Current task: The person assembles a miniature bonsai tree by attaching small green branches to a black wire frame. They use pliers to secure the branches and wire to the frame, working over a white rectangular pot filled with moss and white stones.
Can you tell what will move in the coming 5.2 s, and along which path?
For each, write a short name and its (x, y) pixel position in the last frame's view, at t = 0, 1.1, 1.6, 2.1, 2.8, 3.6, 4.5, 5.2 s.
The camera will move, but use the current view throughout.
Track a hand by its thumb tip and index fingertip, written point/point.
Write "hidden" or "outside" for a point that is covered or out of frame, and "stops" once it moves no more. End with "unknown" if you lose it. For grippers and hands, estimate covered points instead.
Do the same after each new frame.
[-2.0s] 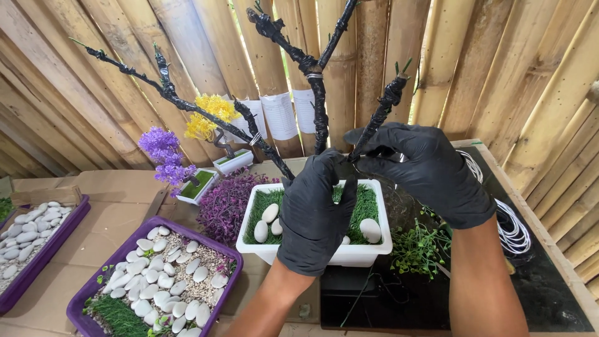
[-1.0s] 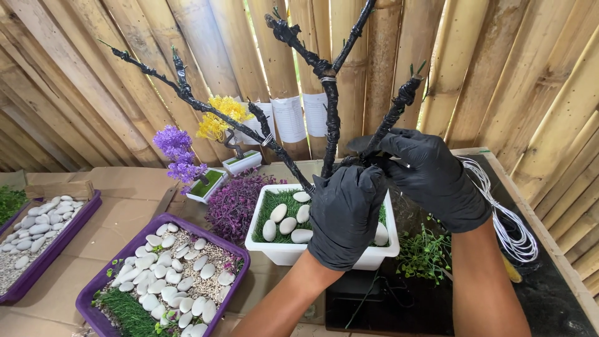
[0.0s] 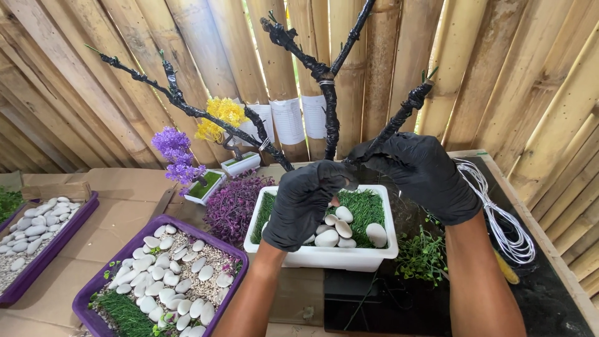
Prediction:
thin dark tie wire: (350, 164) (350, 162) (348, 166) (349, 166) (344, 161) (348, 160) (367, 155) (364, 148)
left hand: (351, 177)/(352, 173) (328, 164)/(336, 160) (361, 192)/(356, 184) (352, 188)/(352, 186) (333, 167)/(322, 171) (335, 177)/(332, 182) (348, 175)/(345, 144) (350, 170)/(352, 144)
right hand: (360, 159)/(359, 146) (357, 164)/(355, 149) (356, 166)/(356, 152) (356, 162)/(358, 149) (354, 160)/(355, 145) (365, 156)/(362, 144) (393, 139)/(392, 122) (392, 129)/(378, 126)

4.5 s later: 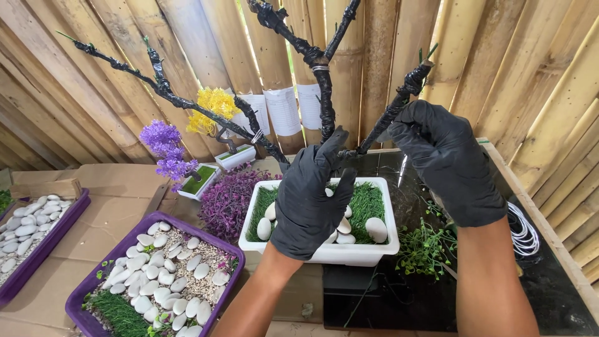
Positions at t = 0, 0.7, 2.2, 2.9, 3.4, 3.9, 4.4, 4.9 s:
thin dark tie wire: (367, 146) (364, 139) (404, 122) (434, 121) (407, 132) (383, 142) (361, 151) (364, 149)
left hand: (347, 168)/(344, 135) (349, 162)/(351, 135) (356, 156)/(357, 143) (345, 166)/(349, 150) (317, 219)/(322, 215) (338, 189)/(338, 165) (352, 157)/(353, 143) (355, 158)/(358, 148)
right hand: (395, 128)/(394, 110) (394, 117)/(380, 115) (427, 109)/(415, 107) (461, 104)/(442, 101) (421, 273)/(412, 271) (420, 270)/(406, 254) (360, 163)/(359, 141) (371, 152)/(365, 138)

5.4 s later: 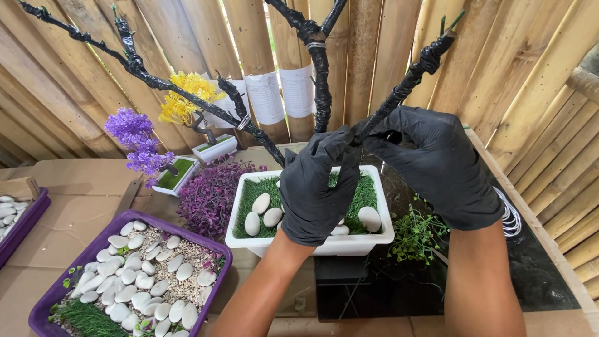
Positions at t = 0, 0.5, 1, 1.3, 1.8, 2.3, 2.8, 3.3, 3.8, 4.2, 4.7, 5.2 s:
left hand: (348, 151)/(350, 136) (351, 152)/(357, 132) (349, 153)/(352, 139) (348, 157)/(350, 143) (348, 152)/(350, 138) (345, 152)/(355, 132) (342, 146)/(338, 153) (349, 145)/(347, 157) (340, 147)/(344, 160) (343, 143)/(346, 154) (347, 153)/(351, 144) (349, 151)/(350, 140)

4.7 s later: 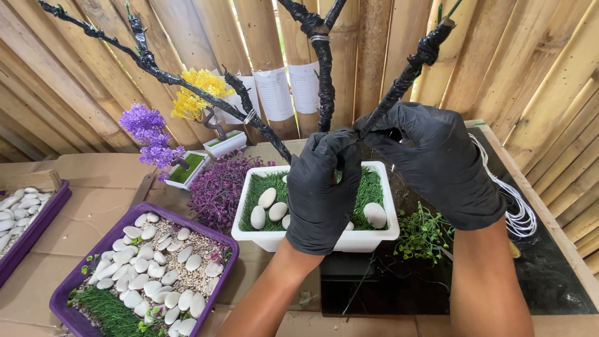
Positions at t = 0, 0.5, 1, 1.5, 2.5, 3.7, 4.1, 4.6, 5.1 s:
left hand: (349, 147)/(353, 137) (353, 145)/(353, 134) (359, 152)/(352, 137) (347, 141)/(350, 137) (343, 143)/(340, 128) (359, 147)/(354, 124) (355, 144)/(353, 125) (346, 140)/(341, 120) (345, 151)/(357, 117)

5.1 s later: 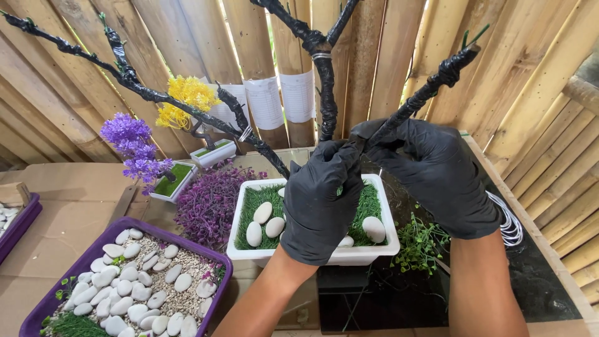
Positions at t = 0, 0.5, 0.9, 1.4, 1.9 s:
left hand: (347, 166)/(362, 134) (355, 156)/(365, 136) (353, 157)/(365, 141) (341, 162)/(365, 141) (344, 164)/(360, 139)

